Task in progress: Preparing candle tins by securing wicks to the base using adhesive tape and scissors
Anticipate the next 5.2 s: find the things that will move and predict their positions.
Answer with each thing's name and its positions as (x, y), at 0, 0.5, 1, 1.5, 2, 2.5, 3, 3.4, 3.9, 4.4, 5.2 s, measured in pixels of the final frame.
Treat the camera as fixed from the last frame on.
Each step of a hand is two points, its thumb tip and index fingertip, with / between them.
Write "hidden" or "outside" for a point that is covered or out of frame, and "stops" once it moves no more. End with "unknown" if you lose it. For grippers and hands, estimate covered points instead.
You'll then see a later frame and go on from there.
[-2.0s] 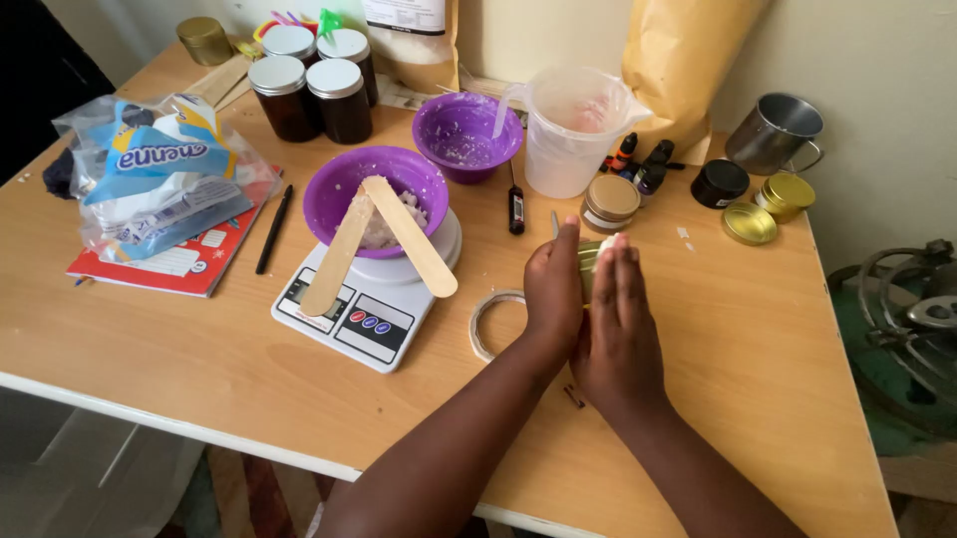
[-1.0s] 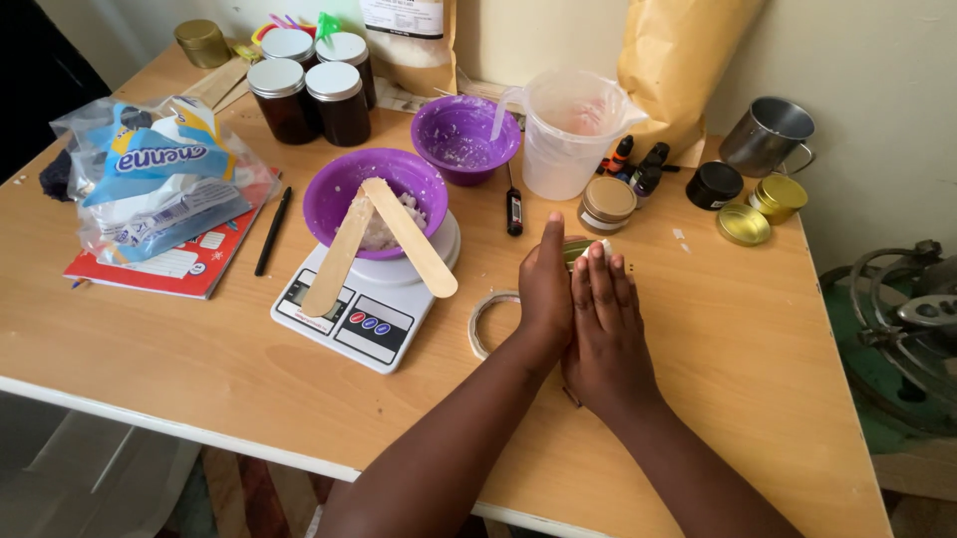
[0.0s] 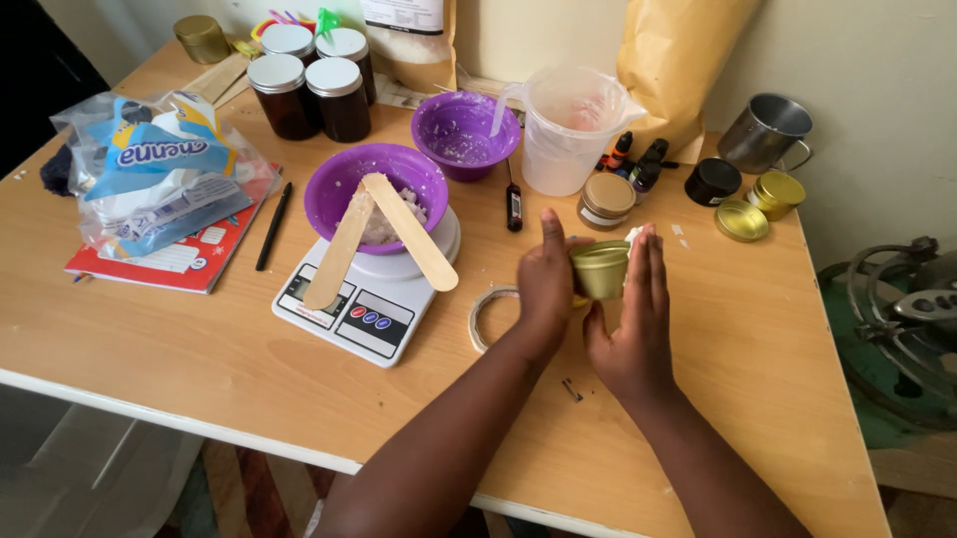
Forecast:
gold candle tin: (601, 269) (618, 260) (637, 273) (601, 244) (601, 247) (604, 273) (599, 267) (596, 264) (620, 274) (627, 266) (618, 277)
crumpled white tissue: (634, 235) (628, 295) (649, 289) (671, 282) (685, 256) (616, 288) (600, 308) (598, 316) (638, 310) (630, 313) (618, 318)
left hand: (551, 210)/(599, 242) (617, 242)/(610, 224) (668, 318)/(650, 234) (635, 265)/(558, 220) (602, 226)/(601, 208) (602, 235)/(614, 243) (586, 235)/(593, 229) (600, 239)/(599, 230) (644, 274)/(634, 247) (595, 228)/(605, 248) (618, 245)/(617, 242)
right hand: (599, 304)/(636, 239) (607, 314)/(635, 243) (653, 331)/(645, 283) (667, 277)/(668, 260) (678, 263)/(696, 233) (640, 296)/(613, 273) (590, 322)/(577, 306) (592, 315)/(588, 325) (628, 314)/(620, 304) (598, 295)/(627, 318) (595, 331)/(589, 316)

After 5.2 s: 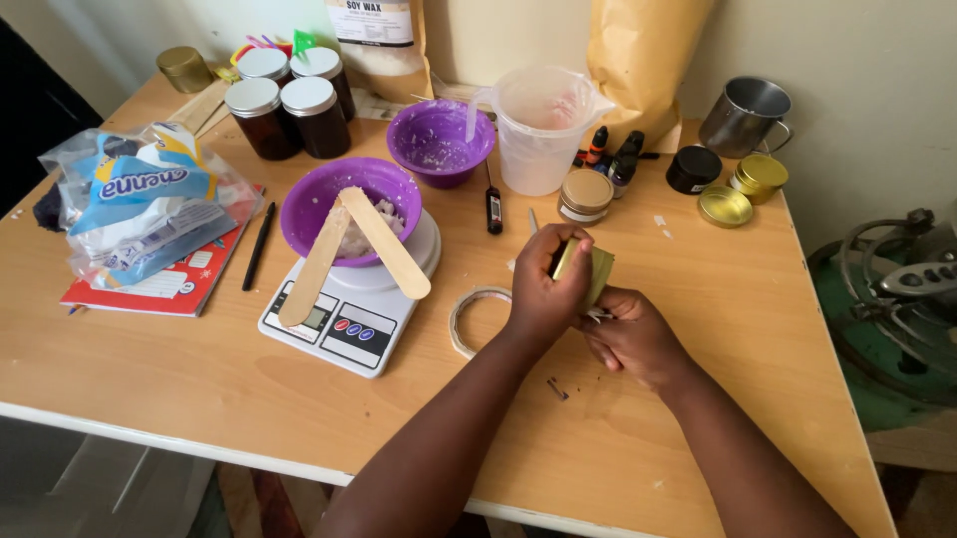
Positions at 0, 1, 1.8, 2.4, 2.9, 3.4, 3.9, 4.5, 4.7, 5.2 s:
gold candle tin: (589, 273) (590, 266) (586, 261) (580, 293) (598, 284) (606, 296) (593, 291) (589, 265) (569, 257) (564, 270)
crumpled white tissue: (600, 314) (590, 306) (624, 270) (578, 269) (616, 258) (615, 260) (614, 262) (608, 286) (606, 275) (640, 257)
left hand: (586, 241)/(587, 238) (572, 226)/(585, 253) (570, 222)/(588, 243) (575, 237)/(583, 277) (585, 248)/(597, 273) (609, 279)/(603, 261) (595, 239)/(585, 270) (574, 225)/(578, 239) (597, 231)/(572, 233) (545, 219)/(574, 246)
right hand: (578, 328)/(570, 314) (584, 301)/(571, 310) (618, 263)/(625, 277) (603, 293)/(575, 270) (626, 265)/(612, 266) (612, 301)/(601, 303) (623, 274)/(614, 270) (596, 279)/(595, 291) (602, 275)/(596, 296) (641, 273)/(685, 229)

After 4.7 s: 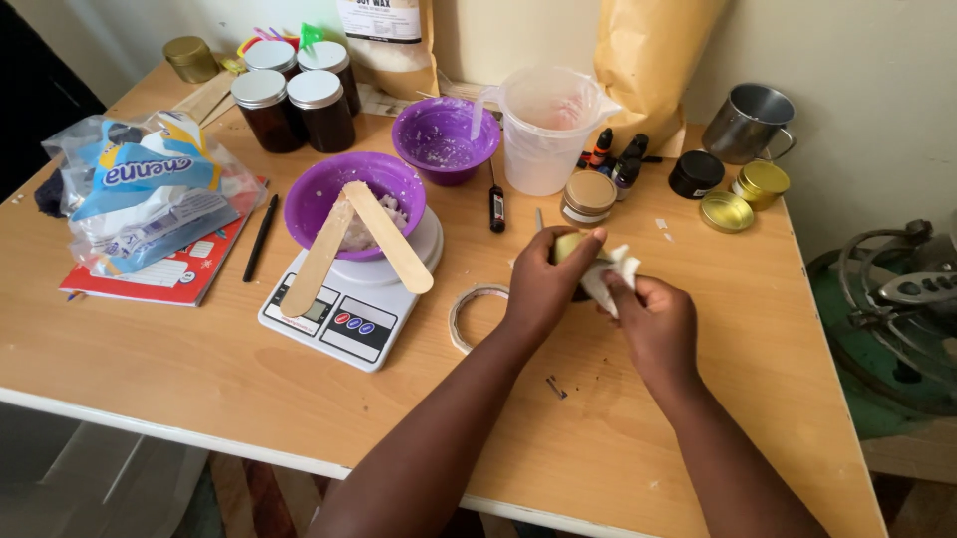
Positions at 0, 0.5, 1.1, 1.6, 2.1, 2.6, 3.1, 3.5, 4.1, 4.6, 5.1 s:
gold candle tin: (576, 257) (570, 270) (567, 262) (587, 278) (610, 291) (550, 247) (562, 254) (609, 302) (604, 329) (604, 329) (672, 259)
crumpled white tissue: (612, 276) (646, 259) (573, 274) (614, 262) (638, 268) (660, 273) (735, 266) (676, 281) (672, 255) (574, 247) (530, 227)
left hand: (605, 233)/(579, 234) (552, 219)/(580, 247) (579, 220)/(586, 242) (634, 280)/(605, 257) (634, 282)/(604, 255) (589, 244)/(553, 223) (539, 222)/(542, 225) (641, 321)/(628, 289) (514, 218)/(636, 235) (596, 238)/(585, 227) (526, 219)/(510, 236)
right hand: (607, 276)/(600, 297) (647, 276)/(692, 233) (576, 295)/(573, 246) (639, 272)/(612, 252) (632, 269)/(619, 280) (654, 252)/(651, 256) (763, 245)/(733, 281) (681, 251)/(677, 237) (682, 251)/(692, 231) (619, 308)/(632, 225) (638, 275)/(683, 232)

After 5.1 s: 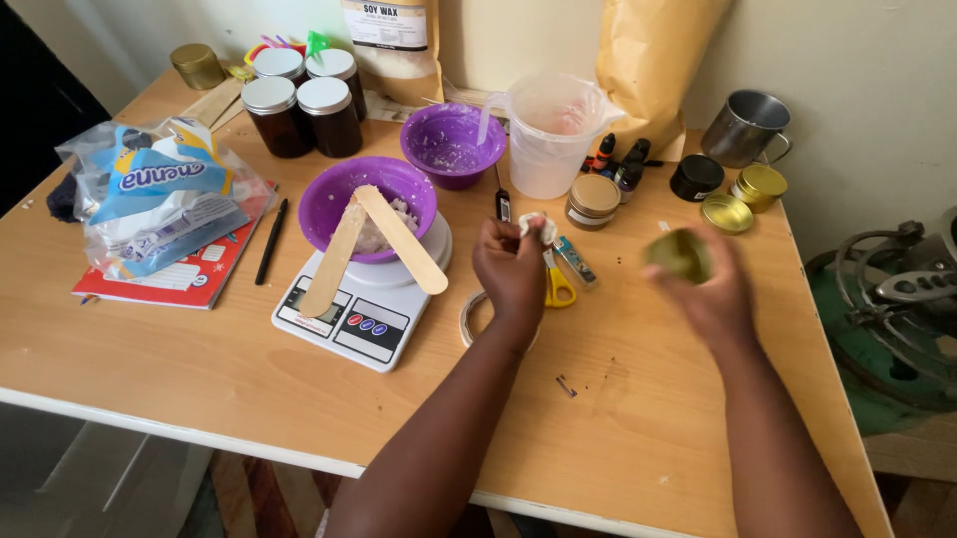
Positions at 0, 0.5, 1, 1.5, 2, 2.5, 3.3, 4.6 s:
gold candle tin: (677, 259) (715, 266) (715, 266) (715, 266) (715, 266) (689, 276) (640, 275) (664, 286)
crumpled white tissue: (540, 229) (565, 232) (565, 242) (564, 243) (566, 249) (567, 237) (553, 246) (553, 246)
gold tin lid: (727, 214) (727, 214) (747, 226) (734, 233) (721, 248) (700, 248) (642, 247) (664, 255)
left hand: (534, 221)/(519, 237) (551, 242)/(564, 218) (561, 253)/(577, 231) (562, 252)/(576, 235) (560, 256)/(574, 241) (585, 276)/(569, 244) (666, 302)/(627, 260) (651, 311)/(659, 253)
right hand: (644, 275)/(686, 232) (772, 228)/(771, 228) (774, 220)/(782, 217) (760, 246)/(730, 226) (750, 268)/(722, 235) (714, 262)/(692, 237) (682, 258)/(667, 240) (664, 321)/(681, 258)

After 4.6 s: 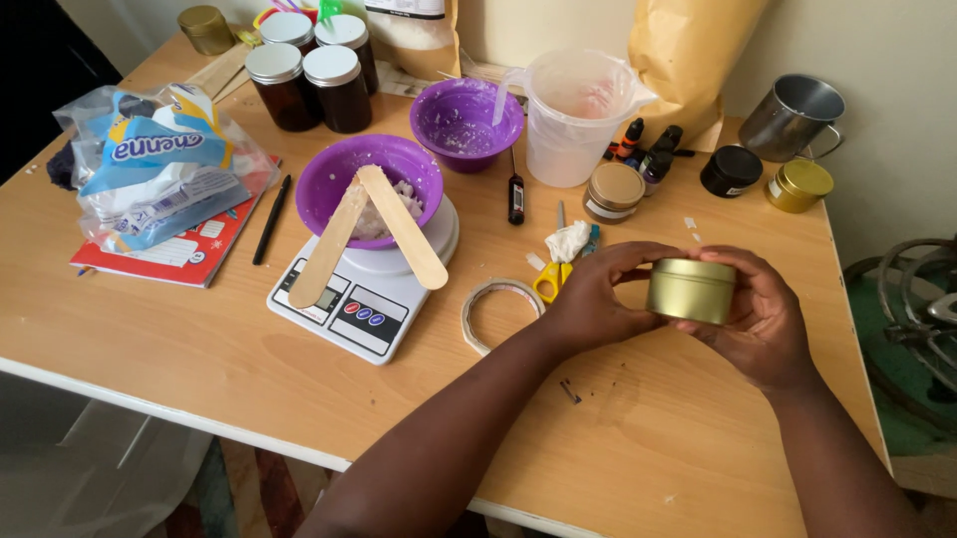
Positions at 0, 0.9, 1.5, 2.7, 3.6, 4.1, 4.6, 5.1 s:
gold candle tin: (689, 296) (681, 270) (657, 267) (554, 200) (567, 247) (590, 230) (585, 234) (571, 238)
crumpled white tissue: (568, 241) (568, 241) (568, 241) hidden (587, 237) (667, 234) (598, 227) (593, 222)
gold tin lid: (694, 269) (673, 248) (650, 244) (561, 182) (580, 232) (587, 211) (584, 217) (571, 224)
left hand: (672, 318)/(685, 256) (680, 308)/(661, 244) (677, 295)/(644, 242) (589, 228)/(555, 171) (607, 269)/(590, 226) (619, 256)/(578, 223) (605, 257)/(574, 230) (590, 253)/(567, 235)
right hand: (684, 329)/(709, 261) (707, 291)/(708, 226) (674, 298)/(690, 230) (570, 243)/(577, 242) (609, 246)/(595, 223) (694, 229)/(702, 210) (591, 257)/(584, 238) (574, 261)/(566, 239)

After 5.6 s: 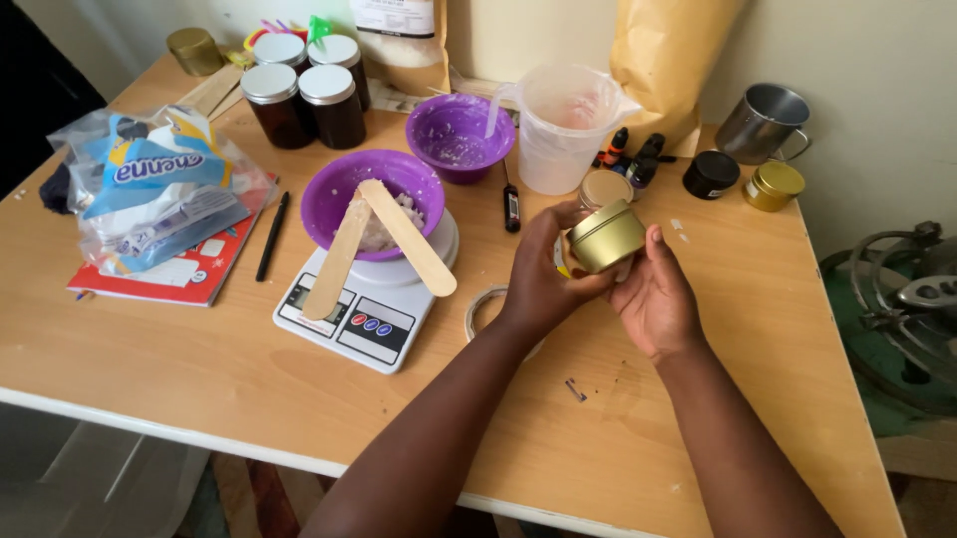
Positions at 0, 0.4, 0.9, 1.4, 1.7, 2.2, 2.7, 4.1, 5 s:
gold candle tin: (609, 241) (590, 241) (596, 246) (577, 248) (599, 241) (597, 245) (587, 251) (596, 264) (592, 244)
crumpled white tissue: (624, 269) (626, 236) (617, 226) (586, 231) (602, 237) (629, 247) (601, 239) (618, 255) (620, 229)
gold tin lid: (598, 221) (582, 225) (589, 226) (571, 232) (592, 219) (591, 225) (582, 234) (592, 244) (585, 223)
left hand: (624, 270)/(586, 218) (607, 266)/(583, 216) (605, 268)/(595, 215) (592, 270)/(583, 216) (619, 268)/(592, 209) (608, 266)/(595, 212) (609, 265)/(597, 217) (597, 275)/(605, 231) (613, 259)/(592, 210)
right hand: (655, 216)/(602, 212) (582, 267)/(630, 220) (631, 243)/(620, 218) (594, 256)/(590, 219) (651, 225)/(587, 216) (591, 263)/(626, 212) (611, 251)/(598, 213) (626, 251)/(602, 246) (627, 253)/(625, 215)

